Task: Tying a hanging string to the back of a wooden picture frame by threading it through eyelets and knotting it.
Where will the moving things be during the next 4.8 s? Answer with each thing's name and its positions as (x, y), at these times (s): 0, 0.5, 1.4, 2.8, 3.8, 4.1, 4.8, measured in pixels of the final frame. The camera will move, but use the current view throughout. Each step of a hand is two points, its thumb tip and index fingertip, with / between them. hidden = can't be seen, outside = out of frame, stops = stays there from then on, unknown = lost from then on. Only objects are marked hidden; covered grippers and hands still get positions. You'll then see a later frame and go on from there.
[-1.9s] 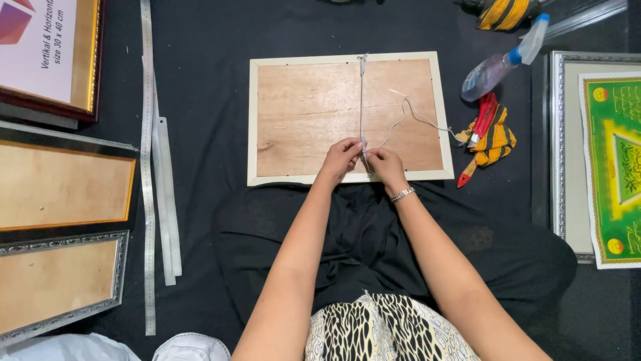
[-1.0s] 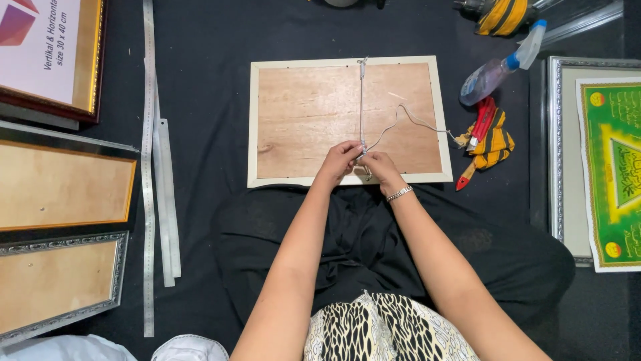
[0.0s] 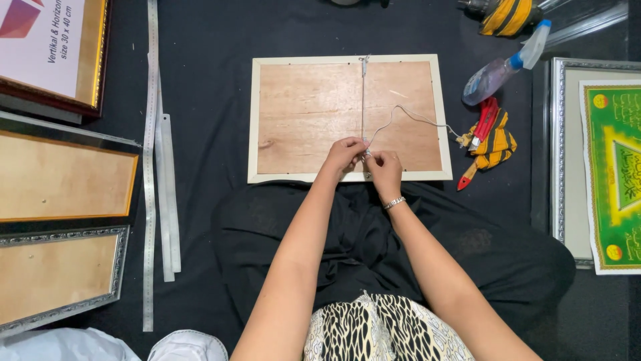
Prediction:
right hand: (368, 159)/(370, 158) (372, 156)/(371, 159) (444, 113)/(440, 123) (362, 152)/(367, 152) (363, 153)/(362, 150) (364, 153)/(366, 152) (363, 155)/(360, 151)

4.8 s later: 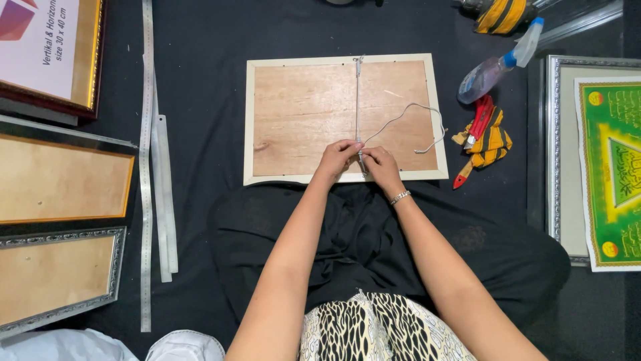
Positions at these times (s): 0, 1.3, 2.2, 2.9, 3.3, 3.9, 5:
right hand: (363, 157)/(360, 153) (368, 159)/(372, 162) (453, 104)/(450, 97) (367, 156)/(372, 157) (366, 157)/(371, 156) (366, 155)/(370, 154) (358, 162)/(361, 160)

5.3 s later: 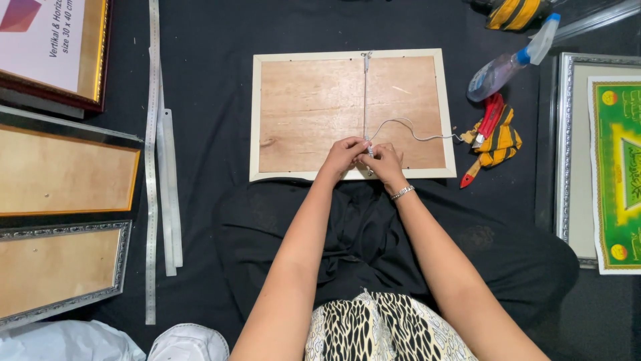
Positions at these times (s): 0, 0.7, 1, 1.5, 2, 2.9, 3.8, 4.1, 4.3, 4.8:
right hand: (361, 158)/(368, 160) (373, 158)/(379, 161) (378, 151)/(376, 154) (460, 107)/(448, 115) (382, 150)/(380, 138) (370, 157)/(371, 156) (367, 161)/(366, 162) (358, 171)/(363, 167) (356, 169)/(363, 167) (367, 165)/(372, 166)

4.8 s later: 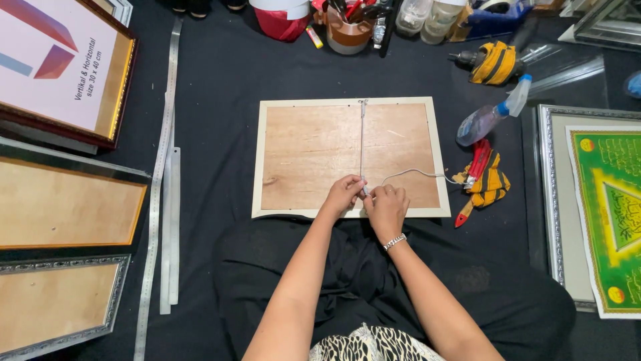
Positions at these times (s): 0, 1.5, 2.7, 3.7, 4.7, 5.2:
right hand: (367, 199)/(372, 200) (371, 194)/(370, 183) (371, 197)/(373, 196) (368, 198)/(368, 196) (359, 202)/(366, 201) (371, 198)/(374, 198)

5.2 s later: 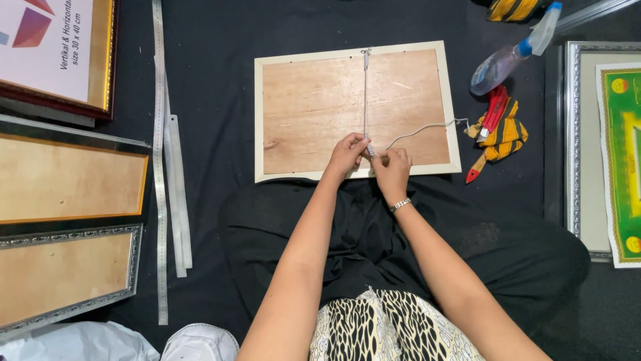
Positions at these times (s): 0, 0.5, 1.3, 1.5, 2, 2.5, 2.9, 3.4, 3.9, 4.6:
right hand: (374, 158)/(378, 157) (417, 119)/(413, 129) (372, 159)/(373, 153) (375, 159)/(377, 155) (374, 154)/(377, 153) (372, 157)/(374, 157) (369, 161)/(370, 157) (365, 161)/(369, 158) (368, 160)/(373, 160) (371, 160)/(377, 161)

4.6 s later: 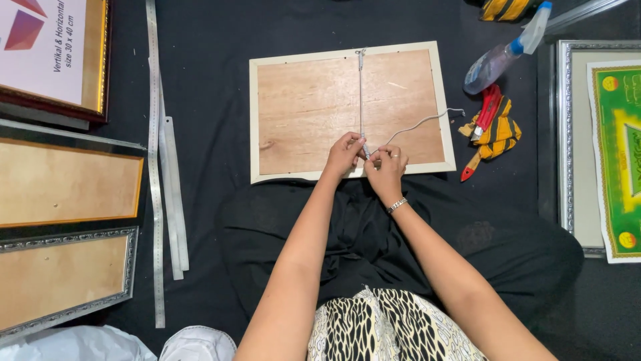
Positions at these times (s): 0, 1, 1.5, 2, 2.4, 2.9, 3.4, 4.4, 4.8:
right hand: (367, 161)/(373, 162) (442, 104)/(438, 114) (369, 161)/(370, 156) (371, 154)/(375, 154) (371, 155)/(375, 155) (367, 161)/(369, 158) stops

